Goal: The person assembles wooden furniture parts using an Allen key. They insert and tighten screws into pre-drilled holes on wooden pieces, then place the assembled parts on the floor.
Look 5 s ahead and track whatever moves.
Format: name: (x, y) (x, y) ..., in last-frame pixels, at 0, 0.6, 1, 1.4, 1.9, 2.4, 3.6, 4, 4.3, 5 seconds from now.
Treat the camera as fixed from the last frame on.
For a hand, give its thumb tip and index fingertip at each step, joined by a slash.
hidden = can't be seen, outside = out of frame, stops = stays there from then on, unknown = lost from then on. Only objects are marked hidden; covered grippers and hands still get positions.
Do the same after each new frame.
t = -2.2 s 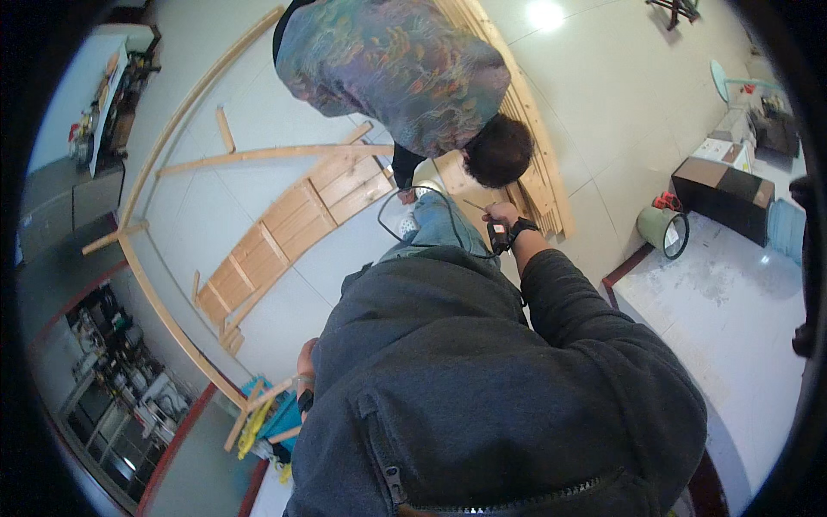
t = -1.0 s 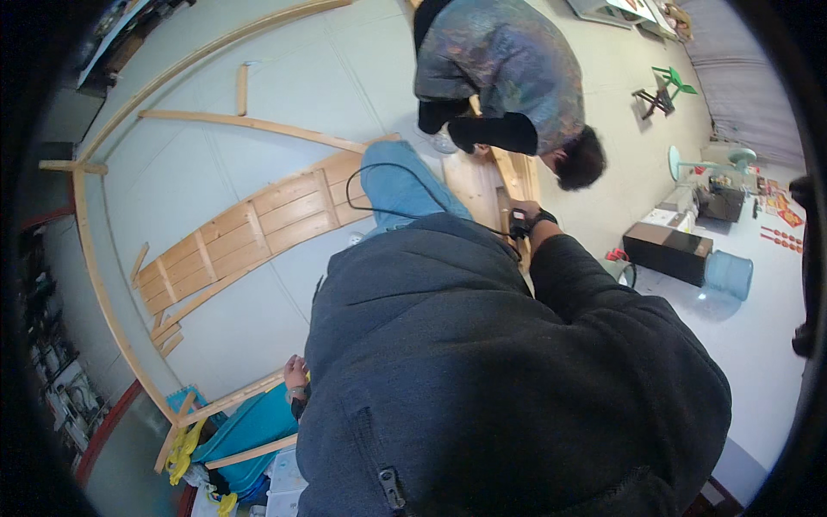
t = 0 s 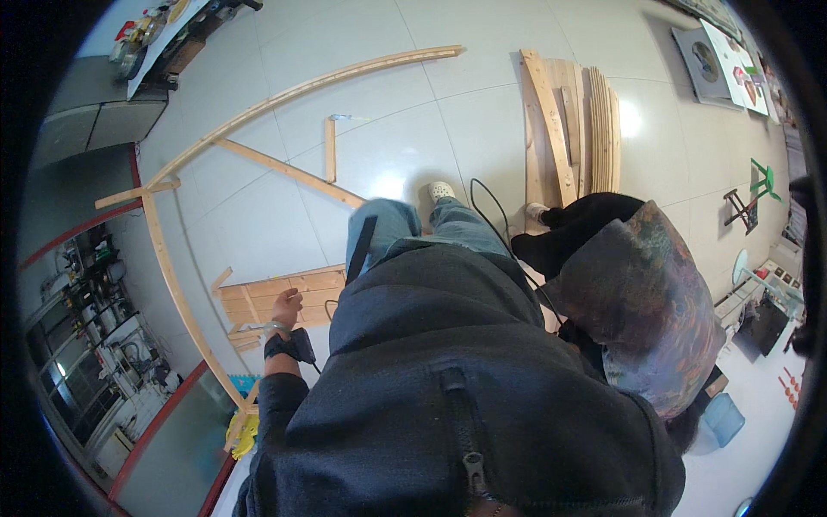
metal Allen key: hidden hidden hidden (586, 208) (588, 222) hidden hidden hidden hidden (90, 212)
left hand: (300, 293)/(297, 289) (287, 189)/(290, 190) (275, 159)/(277, 157) (293, 80)/(292, 84) (299, 40)/(298, 44) (276, 4)/(279, 7) (322, 43)/(330, 51) (214, 90)/(220, 98) (214, 75)/(223, 79) (136, 176)/(143, 178)
right hand: (548, 320)/(549, 324) (575, 253)/(570, 255) (582, 233)/(574, 234) (567, 190)/(562, 188) (564, 185)/(560, 195) (585, 136)/(587, 148) outside outside (136, 65)/(139, 62) (90, 207)/(91, 211)

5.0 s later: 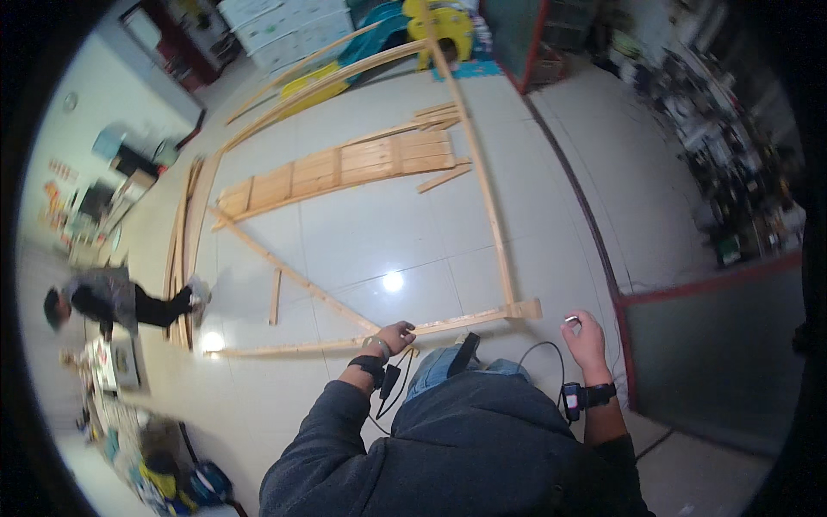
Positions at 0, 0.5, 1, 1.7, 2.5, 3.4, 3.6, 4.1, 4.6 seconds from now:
wooden bed frame: (479, 171) (479, 170) (495, 208) (519, 239) (524, 236) (500, 165) (500, 155) (502, 156) (512, 158)
metal Allen key: (570, 319) (530, 293) (539, 282) (549, 291) (563, 289) (635, 221) (648, 211) (665, 164) hidden
left hand: (410, 337)/(407, 329) (404, 415)/(407, 421) (434, 349)/(431, 352) (417, 331)/(426, 340) (387, 334)/(399, 329) (385, 343)/(397, 331) (381, 334)/(394, 323) (379, 343)/(392, 332) (365, 331)/(380, 318)
right hand: (562, 330)/(566, 321) (528, 301)/(530, 293) (533, 287)/(535, 284) (547, 292)/(545, 292) (562, 291)/(560, 291) (630, 220)/(630, 223) (642, 209)/(645, 215) (656, 161)/(652, 165) (594, 251)/(601, 206)

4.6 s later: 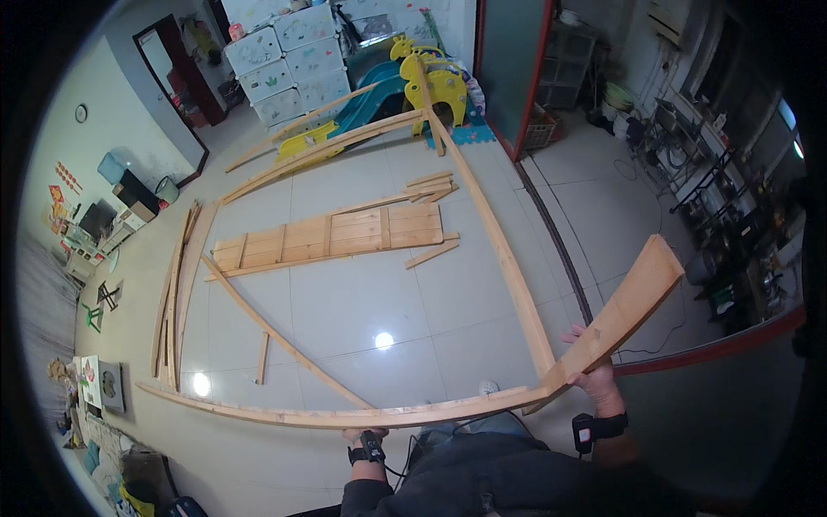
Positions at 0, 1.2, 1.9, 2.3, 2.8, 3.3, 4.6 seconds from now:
wooden bed frame: (501, 243) (465, 245) (372, 306) (376, 246) (369, 207) (371, 230) (506, 188)
left hand: (344, 421)/(360, 409) (303, 404)/(318, 386) (212, 381)/(230, 367) (196, 319)/(203, 320) (216, 310)/(241, 296) (372, 334)/(308, 305) (453, 316)/(493, 273)
right hand: (569, 381)/(584, 324) (597, 277)/(607, 241) (587, 35)/(542, 30) outside outside outside (593, 371)/(633, 336)

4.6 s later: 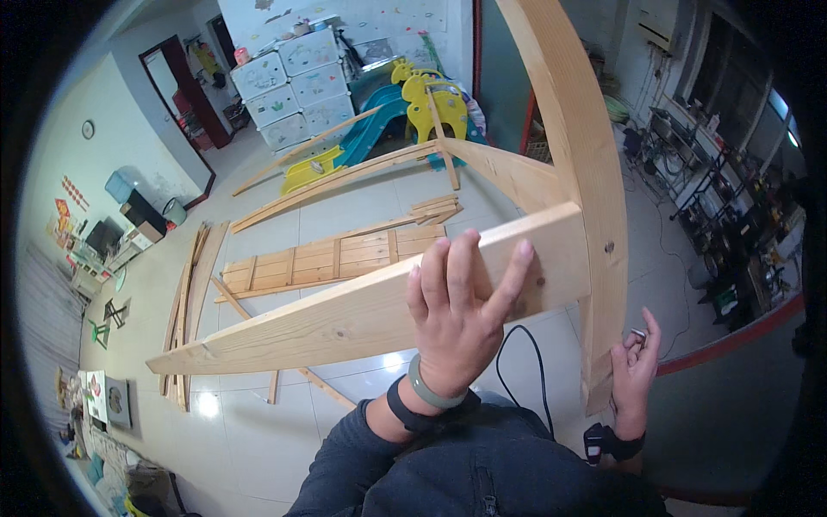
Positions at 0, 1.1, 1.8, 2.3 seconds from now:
wooden bed frame: (523, 181) (519, 222) (519, 250) (576, 284)
metal Allen key: (637, 333) hidden hidden (583, 373)
left hand: (486, 292)/(519, 247) (438, 347)/(499, 277) (454, 265)/(466, 252) (510, 377)/(544, 357)
right hand: (608, 343)/(639, 311) (528, 374)/(546, 335) (552, 384)/(563, 363) (594, 379)/(591, 334)

